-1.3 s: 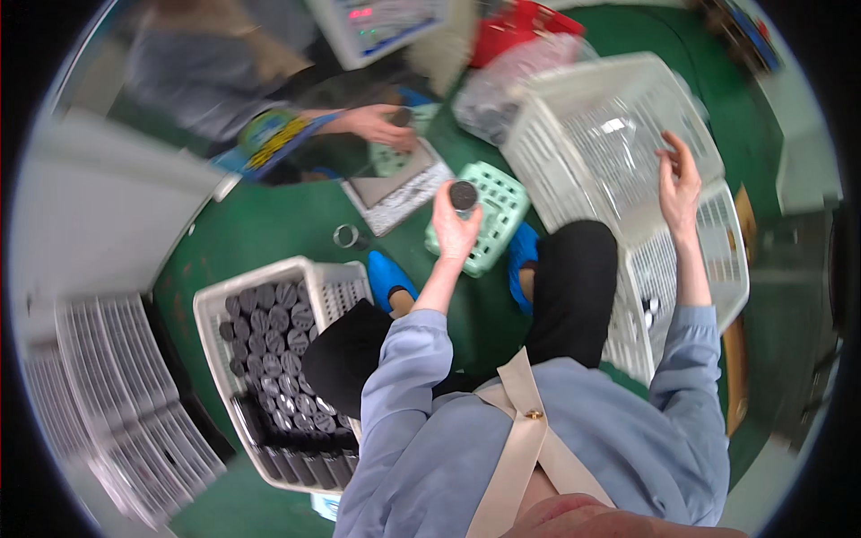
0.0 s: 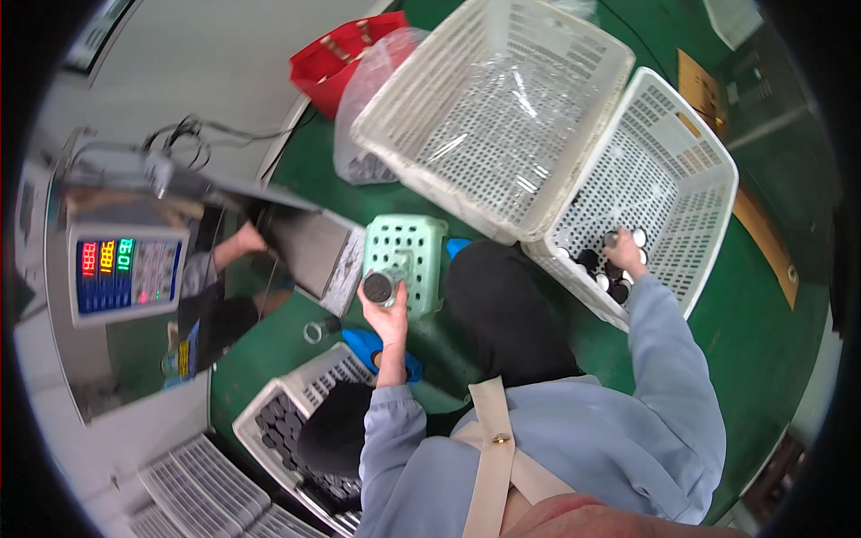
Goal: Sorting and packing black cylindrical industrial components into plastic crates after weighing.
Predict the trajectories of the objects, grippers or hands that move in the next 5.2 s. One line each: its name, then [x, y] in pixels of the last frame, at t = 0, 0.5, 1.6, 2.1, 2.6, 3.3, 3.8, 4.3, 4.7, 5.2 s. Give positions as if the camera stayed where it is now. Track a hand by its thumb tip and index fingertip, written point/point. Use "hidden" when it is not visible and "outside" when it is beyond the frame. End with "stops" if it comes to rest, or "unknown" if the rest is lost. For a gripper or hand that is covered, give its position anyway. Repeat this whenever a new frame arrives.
clear jar filled with dark granules: [381, 288] [403, 329] [416, 341] [419, 349] [413, 357] [424, 347] [417, 340] [427, 339] [437, 343] [440, 355]
black screw lid with white liner: [612, 241] [446, 292] [398, 360] [417, 340] [402, 354] [412, 338] [405, 331] [415, 330] [424, 339] [430, 353]
left hand: [403, 283]/[374, 274] [424, 324]/[385, 313] [434, 345]/[393, 328] [445, 343]/[404, 326] [434, 340]/[396, 329] [455, 348]/[423, 320] [444, 329]/[411, 319] [462, 333]/[427, 311] [472, 336]/[439, 310] [474, 357]/[457, 329]
right hand: [607, 250]/[619, 228] [475, 304]/[423, 266] [424, 367]/[372, 356] [435, 362]/[401, 320] [394, 354]/[372, 337] [393, 337]/[394, 334] [390, 332]/[390, 328] [397, 333]/[395, 326] [408, 338]/[406, 334] [415, 356]/[412, 353]

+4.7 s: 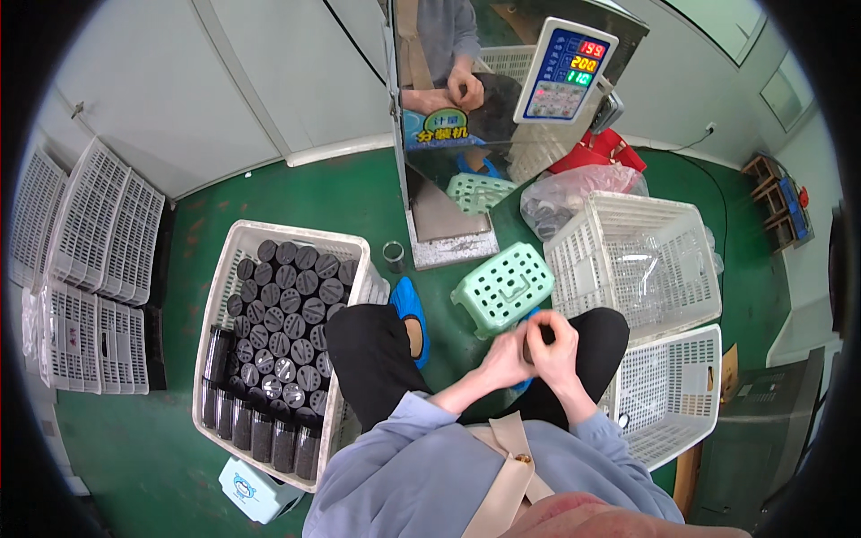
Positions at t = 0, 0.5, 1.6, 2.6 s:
clear jar filled with dark granules: [529, 348] [529, 356] [412, 282] [253, 306]
black screw lid with white liner: [545, 335] [545, 346] [430, 263] hidden
left hand: [543, 367]/[536, 333] [539, 379]/[539, 353] [442, 291]/[384, 254] [263, 297]/[249, 278]
right hand: [535, 325]/[536, 321] [530, 339]/[532, 335] [552, 278]/[557, 220] [664, 288]/[665, 282]

